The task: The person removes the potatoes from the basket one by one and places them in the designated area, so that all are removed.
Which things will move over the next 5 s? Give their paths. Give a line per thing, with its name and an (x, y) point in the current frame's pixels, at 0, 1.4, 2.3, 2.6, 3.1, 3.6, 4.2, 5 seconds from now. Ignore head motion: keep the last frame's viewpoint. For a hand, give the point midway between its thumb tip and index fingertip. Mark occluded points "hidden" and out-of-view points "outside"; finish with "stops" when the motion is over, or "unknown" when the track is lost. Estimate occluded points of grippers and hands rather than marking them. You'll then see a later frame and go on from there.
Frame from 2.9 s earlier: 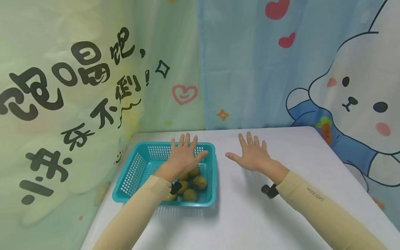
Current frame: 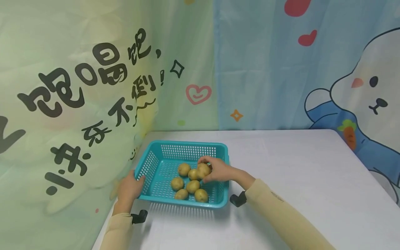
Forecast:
yellow-brown potato: (204, 171) (232, 167) (246, 167) (242, 167) stops
right hand: (205, 171) (234, 166) (248, 165) (244, 165) (242, 164) (244, 164) (248, 157) (201, 177)

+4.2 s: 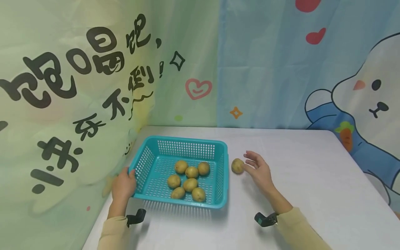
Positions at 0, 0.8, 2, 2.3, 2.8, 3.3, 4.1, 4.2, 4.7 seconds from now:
yellow-brown potato: (199, 194) (199, 194) (197, 193) (194, 188) (191, 178) (206, 170) (256, 168) stops
right hand: (247, 157) (199, 176) (200, 191) (196, 185) (196, 175) (211, 166) (259, 165) stops

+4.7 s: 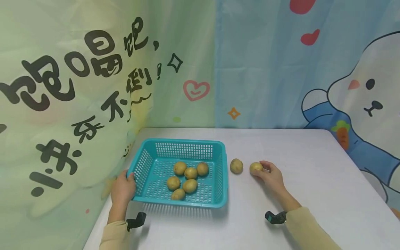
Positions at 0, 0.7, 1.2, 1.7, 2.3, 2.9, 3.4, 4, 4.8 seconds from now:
right hand: (260, 164) (256, 164) (259, 166) (268, 169) (225, 162) (209, 155) (204, 156) (205, 169) (206, 172)

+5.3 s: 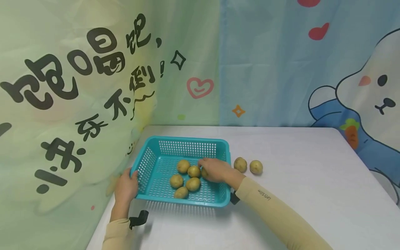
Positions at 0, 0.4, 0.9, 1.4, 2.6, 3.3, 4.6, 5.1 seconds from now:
yellow-brown potato: (206, 172) (206, 173) (202, 167) (211, 152) (265, 164) (276, 168) stops
right hand: (207, 170) (210, 171) (203, 166) (213, 149) (264, 162) (276, 164) (284, 168) (289, 160)

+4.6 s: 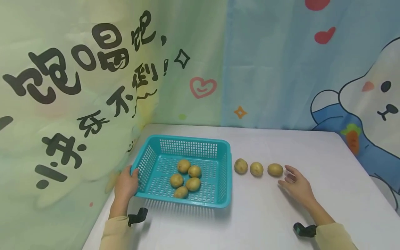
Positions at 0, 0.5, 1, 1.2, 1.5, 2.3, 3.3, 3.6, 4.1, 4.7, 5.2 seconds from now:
yellow-brown potato: (194, 172) (194, 172) (194, 172) (194, 172) (194, 172) (194, 171) (197, 159) (206, 153) (232, 158) (243, 182) (242, 183)
right hand: (284, 171) (291, 163) (245, 143) (219, 139) (199, 144) (196, 163) (198, 159) (205, 152) (232, 155) (245, 178) (243, 180)

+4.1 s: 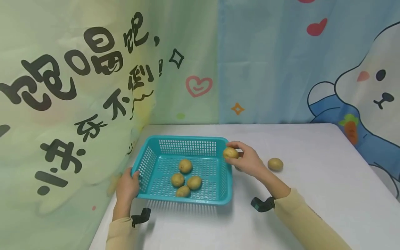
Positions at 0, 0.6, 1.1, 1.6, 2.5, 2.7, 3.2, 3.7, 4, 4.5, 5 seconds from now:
yellow-brown potato: (231, 154) (243, 178) (242, 179) stops
right hand: (230, 151) (245, 174) (243, 176) (241, 178) (250, 174) (254, 167) (224, 147) (199, 148) (195, 160) (195, 177) (196, 183)

